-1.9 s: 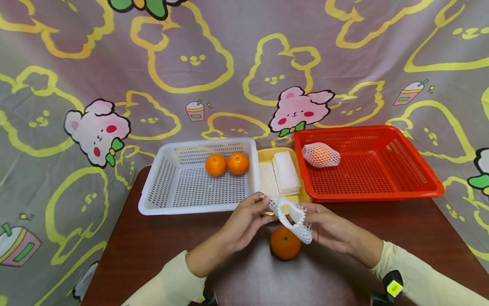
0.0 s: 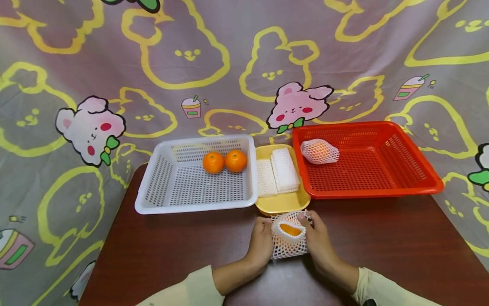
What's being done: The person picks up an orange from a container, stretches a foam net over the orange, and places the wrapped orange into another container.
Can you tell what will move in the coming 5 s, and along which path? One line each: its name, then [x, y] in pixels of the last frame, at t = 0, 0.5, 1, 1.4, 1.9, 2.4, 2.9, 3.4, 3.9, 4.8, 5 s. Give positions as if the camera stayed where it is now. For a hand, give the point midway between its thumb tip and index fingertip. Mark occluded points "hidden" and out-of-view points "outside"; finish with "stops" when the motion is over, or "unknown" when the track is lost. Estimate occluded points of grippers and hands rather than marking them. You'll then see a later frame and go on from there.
orange: [288, 235] [288, 236] [284, 232] [282, 223] [291, 213] [292, 211] [294, 214] [323, 186] [353, 139] [356, 151] [355, 150]
white foam net: [289, 235] [289, 236] [284, 234] [282, 227] [290, 217] [292, 215] [293, 217] [323, 188] [351, 139] [354, 152] [354, 151]
left hand: [270, 223] [272, 221] [275, 217] [277, 208] [273, 205] [285, 205] [285, 208] [303, 197] [322, 194] stops
right hand: [298, 217] [295, 217] [301, 218] [298, 223] [293, 214] [297, 210] [297, 213] [324, 188] [356, 140] [357, 151] [358, 148]

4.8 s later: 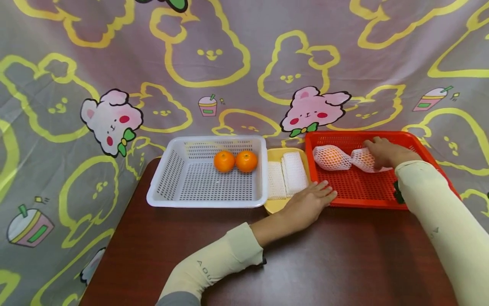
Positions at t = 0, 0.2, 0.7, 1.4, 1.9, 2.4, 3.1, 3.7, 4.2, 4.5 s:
orange: [224, 162] [224, 162] [224, 162] [224, 162] [222, 160] [221, 159] [217, 156] [262, 187] [286, 234] [287, 245]
left hand: [333, 199] [333, 198] [334, 200] [248, 161] [231, 153] [223, 160] [219, 156] [260, 186] [285, 232] [287, 242]
right hand: [371, 159] [372, 156] [363, 152] [271, 147] [242, 153] [222, 159] [221, 155] [267, 188] [291, 234] [291, 246]

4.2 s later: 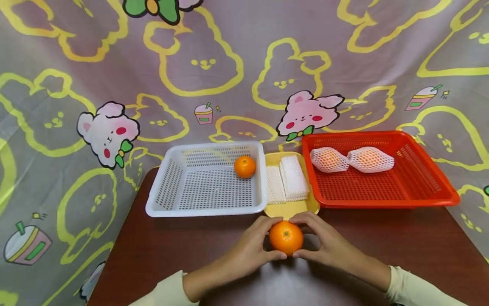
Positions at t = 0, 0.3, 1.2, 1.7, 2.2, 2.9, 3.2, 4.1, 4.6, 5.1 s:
orange: [286, 238] [288, 249] [288, 251] [289, 250] [290, 250] [291, 251] stops
white foam net: [275, 184] [275, 184] [275, 184] [272, 185] [272, 176] [272, 177] [271, 182] [288, 215] [288, 226] [294, 246]
left hand: [285, 236] [288, 246] [288, 247] [289, 247] [289, 246] [290, 249] [290, 248] [285, 208] [286, 218] [297, 233]
right hand: [291, 237] [292, 250] [277, 192] [277, 187] [275, 186] [274, 185] [273, 184] [292, 222] [297, 222] [296, 227]

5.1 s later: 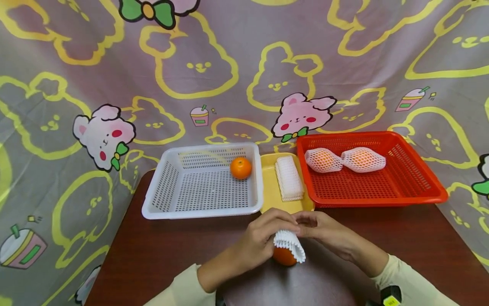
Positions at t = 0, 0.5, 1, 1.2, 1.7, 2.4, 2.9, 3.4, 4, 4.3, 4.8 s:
orange: [285, 252] [285, 252] [285, 252] [285, 252] [285, 252] [285, 252] [285, 252] [288, 245] [288, 243] [289, 239] [286, 234]
white foam net: [289, 243] [291, 236] [291, 233] [293, 238] [289, 238] [289, 236] [285, 244] [286, 246] [286, 243] [288, 240] [284, 238]
left hand: [291, 230] [290, 226] [289, 224] [288, 229] [274, 219] [269, 223] [267, 234] [270, 237] [274, 230] [274, 225] [277, 218]
right hand: [291, 225] [293, 222] [291, 226] [291, 228] [294, 233] [298, 224] [296, 231] [297, 233] [297, 224] [296, 219] [299, 214]

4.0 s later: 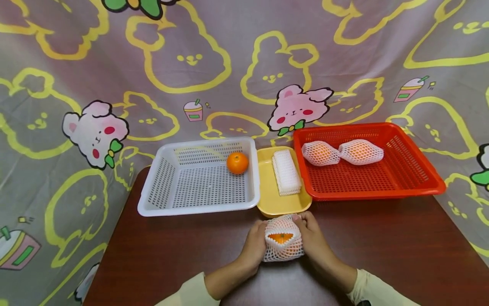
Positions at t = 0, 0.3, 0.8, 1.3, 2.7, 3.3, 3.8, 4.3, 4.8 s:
orange: [283, 240] [284, 236] [281, 232] [282, 217] [299, 212] [326, 163] [321, 168] [318, 172] [318, 173]
white foam net: [283, 239] [284, 235] [281, 233] [281, 222] [299, 215] [322, 167] [320, 169] [316, 172] [317, 173]
left hand: [271, 226] [271, 221] [274, 214] [271, 207] [290, 208] [311, 191] [323, 193] stops
right hand: [295, 219] [293, 215] [295, 209] [285, 215] [302, 211] [323, 163] [324, 169] stops

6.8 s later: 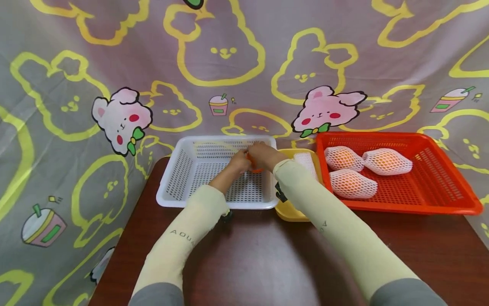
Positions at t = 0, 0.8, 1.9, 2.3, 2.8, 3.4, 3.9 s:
orange: [253, 163] [257, 163] [299, 254] stops
left hand: [250, 159] [255, 161] [298, 252] [296, 249] stops
right hand: [251, 160] [257, 161] [303, 255] [301, 252] [302, 194] [298, 165] [304, 158]

